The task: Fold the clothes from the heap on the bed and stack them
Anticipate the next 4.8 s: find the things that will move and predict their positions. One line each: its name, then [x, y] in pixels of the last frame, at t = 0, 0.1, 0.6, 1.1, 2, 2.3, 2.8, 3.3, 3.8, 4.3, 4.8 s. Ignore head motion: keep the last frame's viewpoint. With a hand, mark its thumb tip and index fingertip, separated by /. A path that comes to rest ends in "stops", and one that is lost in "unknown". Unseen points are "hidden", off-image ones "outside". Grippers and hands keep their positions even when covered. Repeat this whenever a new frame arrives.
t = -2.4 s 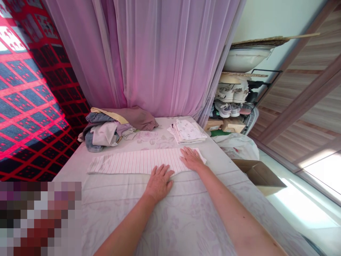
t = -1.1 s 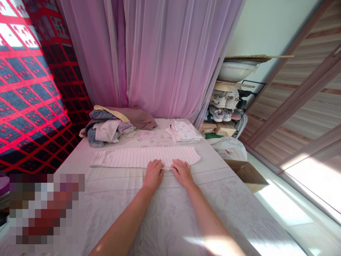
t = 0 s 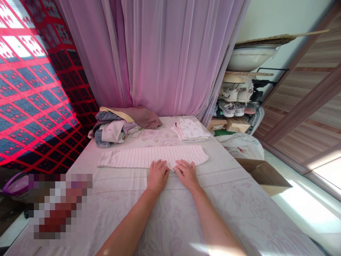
left hand: [167, 171]/[169, 172] [167, 172]/[169, 173] [166, 176]/[171, 169] [166, 176]/[170, 167] [170, 178]/[173, 169] [170, 178]/[172, 167] [165, 177]/[162, 165] [120, 169]/[120, 161] [109, 166]/[109, 158] [102, 165]/[103, 161] [98, 166]/[102, 163]
right hand: [175, 167]/[173, 171] [177, 167]/[174, 170] [172, 148]/[170, 145] [171, 145]/[171, 145] [184, 154]/[186, 148] [183, 156]/[184, 150] [174, 170]/[173, 162] [174, 172]/[173, 164] stops

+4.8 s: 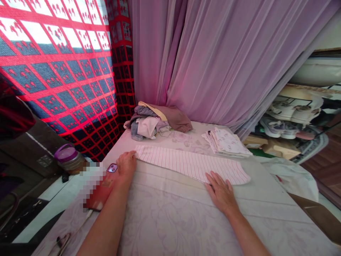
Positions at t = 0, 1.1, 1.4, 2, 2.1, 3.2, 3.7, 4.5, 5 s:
white striped pants: [191, 163] [191, 164] [201, 166] [205, 166] [206, 165] [203, 165] [204, 166] stops
left hand: [133, 156]/[135, 154] [147, 149]/[142, 146] [172, 154]/[172, 151] [196, 164]/[195, 162] [197, 165]/[197, 162] [167, 168]/[170, 160] [171, 169]/[170, 160] [166, 165]/[169, 156] [175, 166]/[175, 159]
right hand: [207, 185]/[206, 176] [209, 184]/[208, 175] [214, 182]/[211, 175] [215, 181]/[210, 175] [216, 181]/[210, 174] [200, 160]/[198, 155] [196, 158]/[196, 153] [194, 150]/[194, 142] [200, 162]/[201, 153]

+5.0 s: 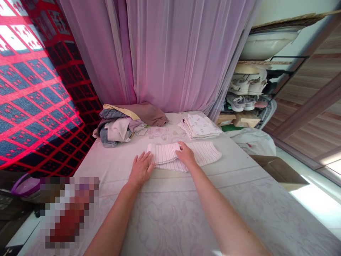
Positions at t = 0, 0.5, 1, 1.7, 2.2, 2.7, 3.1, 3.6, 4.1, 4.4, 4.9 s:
left hand: [152, 163]/[153, 156] [160, 154]/[157, 147] [155, 163]/[158, 159] [144, 161]/[145, 160] [157, 159]/[155, 153] [162, 154]/[159, 148] [164, 158]/[160, 149] [160, 154]/[155, 147] [148, 150]/[148, 146] [150, 147]/[151, 146] [152, 150]/[151, 150]
right hand: [177, 152]/[178, 143] [176, 153]/[177, 145] [162, 137]/[162, 129] [160, 141]/[156, 135] [173, 153]/[170, 148] [178, 153]/[174, 148] [179, 152]/[176, 148] [167, 153]/[167, 146] stops

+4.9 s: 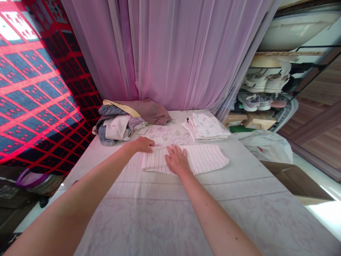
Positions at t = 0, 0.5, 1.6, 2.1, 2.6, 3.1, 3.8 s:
white striped pants: [186, 158] [186, 158] [185, 158] [185, 158] [176, 177] [174, 179] [170, 183]
left hand: [151, 151]/[150, 150] [152, 155]/[149, 149] [150, 166]/[146, 155] [147, 161]/[143, 162] [129, 186]/[127, 188] [131, 196]/[131, 186] [127, 192]/[126, 183]
right hand: [167, 155]/[167, 147] [167, 155]/[167, 147] [168, 154]/[169, 146] [188, 177]/[184, 173] [182, 201]/[177, 198] [165, 179]/[173, 169] [157, 172]/[159, 175]

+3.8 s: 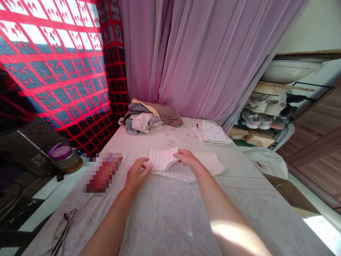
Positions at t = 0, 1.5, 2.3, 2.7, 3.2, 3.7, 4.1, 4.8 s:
white striped pants: [184, 165] [172, 163] [173, 163] [176, 165] [177, 165] [185, 164] [188, 165] [188, 165]
left hand: [151, 166]/[149, 161] [115, 156]/[119, 149] [120, 150]/[126, 144] [128, 144]/[134, 141] [137, 144]/[143, 142] [174, 164]/[174, 155] [158, 161]/[155, 153] [164, 164]/[159, 154]
right hand: [173, 156]/[175, 159] [148, 160]/[148, 153] [143, 180]/[145, 169] [150, 160]/[149, 154] [158, 157]/[155, 151] [175, 150]/[172, 151] [177, 162]/[178, 152] [185, 161]/[185, 152]

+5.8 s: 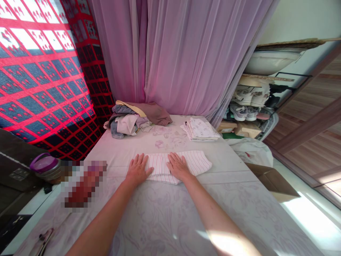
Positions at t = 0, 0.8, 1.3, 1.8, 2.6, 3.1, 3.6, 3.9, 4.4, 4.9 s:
left hand: [151, 168]/[147, 157] [151, 168]/[146, 157] [150, 168]/[150, 160] [178, 184]/[179, 180] [178, 186]/[183, 178] [181, 187]/[183, 179] [181, 189]/[183, 178] [179, 186]/[182, 176] [133, 166]/[131, 164] [137, 170]/[135, 174]
right hand: [168, 162]/[168, 155] [191, 161]/[191, 154] [189, 172]/[185, 166] [207, 165]/[209, 164] [188, 177]/[183, 169] [186, 162]/[184, 156] [189, 159]/[190, 152] [192, 161]/[192, 155] [168, 178]/[166, 166] [164, 183]/[164, 170]

